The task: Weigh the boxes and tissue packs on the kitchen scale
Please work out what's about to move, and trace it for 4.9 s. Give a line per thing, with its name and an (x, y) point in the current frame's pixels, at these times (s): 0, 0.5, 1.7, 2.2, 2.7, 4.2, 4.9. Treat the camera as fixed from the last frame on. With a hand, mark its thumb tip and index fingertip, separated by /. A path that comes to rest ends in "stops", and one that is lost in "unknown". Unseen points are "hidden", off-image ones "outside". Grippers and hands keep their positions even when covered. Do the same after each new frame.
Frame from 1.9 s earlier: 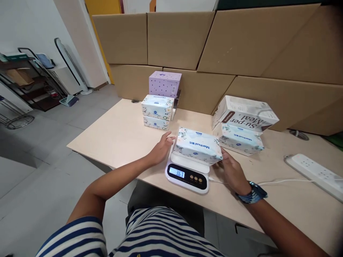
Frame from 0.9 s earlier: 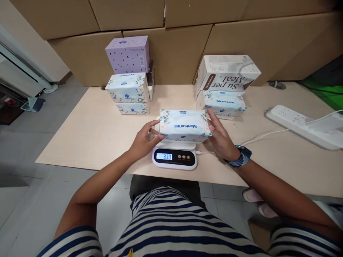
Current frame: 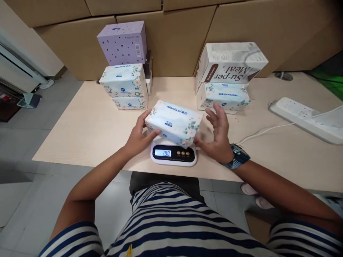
blue floral Manhua tissue pack: (174, 124) (177, 119) (123, 116) (124, 111) stops
blue floral Manhua tissue pack: (225, 96) (225, 96) (225, 96) (225, 96) (250, 75) (180, 118) (183, 120)
left hand: (160, 131)/(151, 110) (162, 134)/(155, 111) (118, 124)/(114, 115) (194, 108)/(185, 79) (222, 79)/(232, 71) (152, 105)/(161, 97) (153, 103)/(164, 96)
right hand: (191, 141)/(218, 107) (203, 127)/(200, 110) (143, 116)/(138, 107) (281, 80)/(284, 69) (297, 124)/(277, 76) (194, 133)/(200, 109) (191, 144)/(207, 107)

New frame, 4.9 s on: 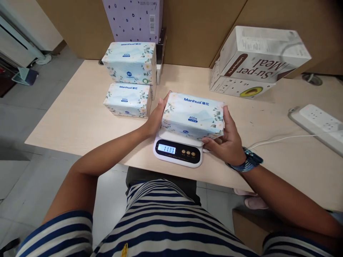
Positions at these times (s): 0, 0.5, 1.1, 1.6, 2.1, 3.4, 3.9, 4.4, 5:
blue floral Manhua tissue pack: (193, 116) (194, 116) (195, 115) (195, 115) (195, 116) (120, 85) (122, 86) (120, 85) (117, 76)
left hand: (162, 93)/(174, 87) (164, 96)/(171, 89) (164, 97)/(167, 90) (164, 99)/(167, 91) (164, 99)/(167, 90) (77, 82)/(104, 79) (86, 70)/(113, 66) (77, 66)/(102, 63) (163, 138)/(181, 104)
right hand: (198, 144)/(221, 105) (200, 143)/(220, 105) (201, 140)/(222, 104) (201, 140)/(223, 104) (201, 139)/(223, 103) (140, 111)/(145, 77) unknown

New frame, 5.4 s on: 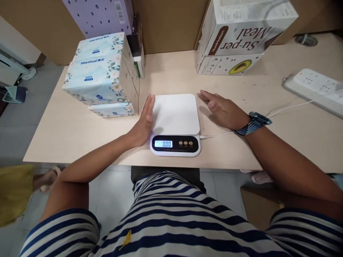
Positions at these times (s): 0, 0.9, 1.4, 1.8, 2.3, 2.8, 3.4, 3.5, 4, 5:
white and brown Super Meal box: (248, 25) (208, 70) (185, 96) (182, 103) (184, 105) stops

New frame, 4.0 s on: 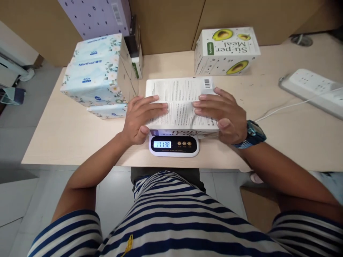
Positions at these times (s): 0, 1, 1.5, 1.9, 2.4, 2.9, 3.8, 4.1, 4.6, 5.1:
white and brown Super Meal box: (182, 106) (182, 107) (181, 110) (186, 107) (110, 164) (101, 145) (103, 136) stops
avocado Super Meal box: (227, 51) (227, 51) (227, 51) (227, 51) (227, 51) (227, 51) (226, 47) (232, 74) (241, 102) (198, 99)
left hand: (144, 131)/(169, 110) (151, 136)/(161, 97) (139, 128)/(159, 91) unknown
right hand: (221, 124)/(196, 109) (211, 147)/(217, 105) (279, 88)/(256, 56) (266, 81)/(231, 69) (161, 173)/(141, 124) (136, 150)/(124, 135) (201, 68)/(219, 47) (207, 98)/(222, 69) (276, 66)/(238, 74) (228, 65)/(217, 50)

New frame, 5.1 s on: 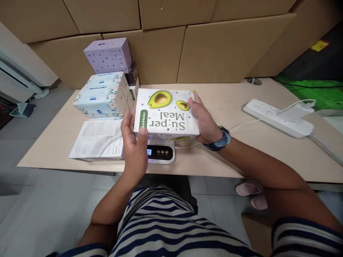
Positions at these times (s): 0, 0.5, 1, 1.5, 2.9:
avocado Super Meal box: (167, 114) (155, 125) (156, 124) stops
left hand: (143, 127)/(129, 110) (164, 157)/(147, 140) (166, 159)/(164, 143) (154, 169)/(142, 130) (122, 79)/(116, 70)
right hand: (186, 95)/(188, 86) (177, 116)/(186, 95) (180, 116)/(181, 102) (211, 112)/(200, 99) (209, 118)/(199, 95)

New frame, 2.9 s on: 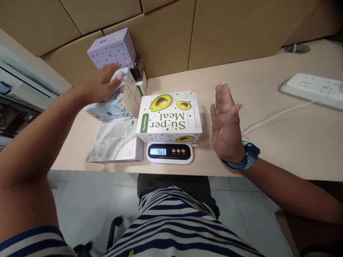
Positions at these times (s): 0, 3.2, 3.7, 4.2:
avocado Super Meal box: (169, 118) (170, 117) (116, 132) (105, 150)
left hand: (125, 74)/(119, 66) (140, 85)/(156, 94) (15, 90)/(55, 72) (48, 145)/(82, 129)
right hand: (238, 107)/(220, 79) (212, 96)/(192, 111) (150, 136)/(149, 106) (133, 174)/(124, 126)

